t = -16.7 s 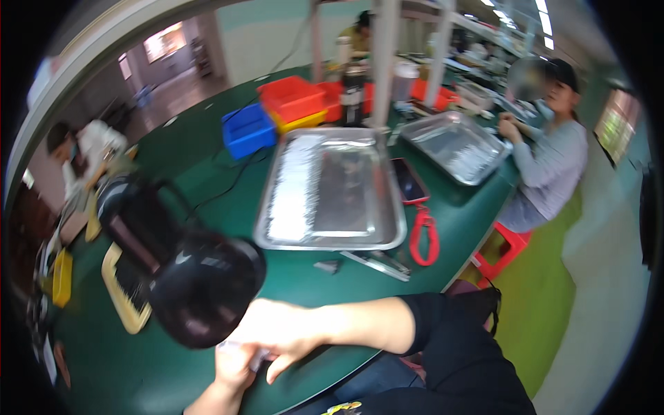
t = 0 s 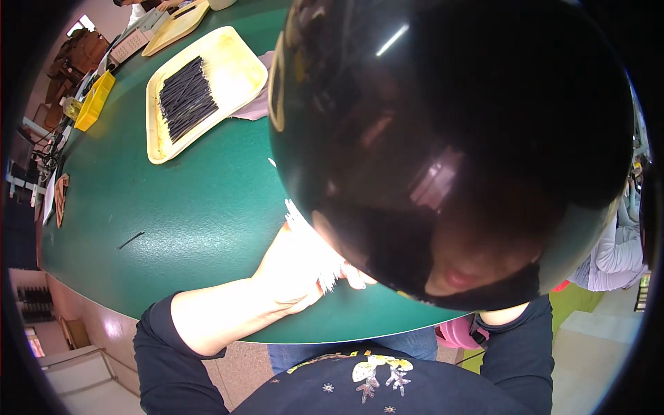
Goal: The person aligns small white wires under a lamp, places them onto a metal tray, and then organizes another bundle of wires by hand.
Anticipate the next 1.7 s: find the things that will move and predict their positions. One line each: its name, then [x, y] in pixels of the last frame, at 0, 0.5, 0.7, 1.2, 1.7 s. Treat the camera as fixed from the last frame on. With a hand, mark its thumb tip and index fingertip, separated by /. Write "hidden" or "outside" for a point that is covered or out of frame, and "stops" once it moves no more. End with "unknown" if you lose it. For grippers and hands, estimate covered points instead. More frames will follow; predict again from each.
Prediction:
bundle of small white wires: [314, 249] [316, 248] [318, 286] [317, 240] [314, 214]
left hand: [316, 282]/[332, 272] [323, 277]/[335, 268] [319, 276]/[342, 242] [358, 237]/[365, 251] [353, 234]/[362, 243]

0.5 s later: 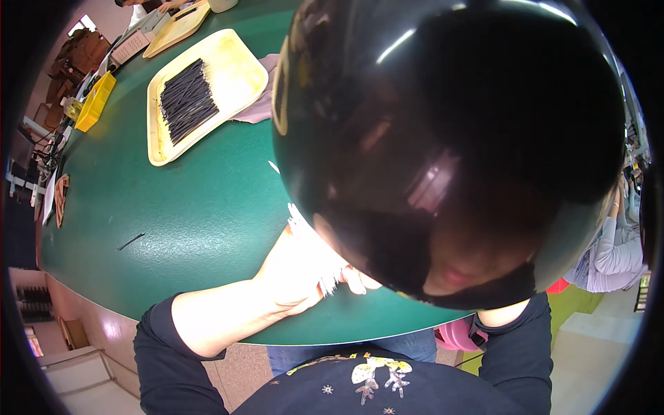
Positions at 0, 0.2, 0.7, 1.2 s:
bundle of small white wires: [315, 252] [318, 289] [316, 244] [314, 218]
left hand: [322, 280]/[334, 272] [318, 279]/[342, 245] [357, 241]/[365, 255] [353, 238]/[361, 247]

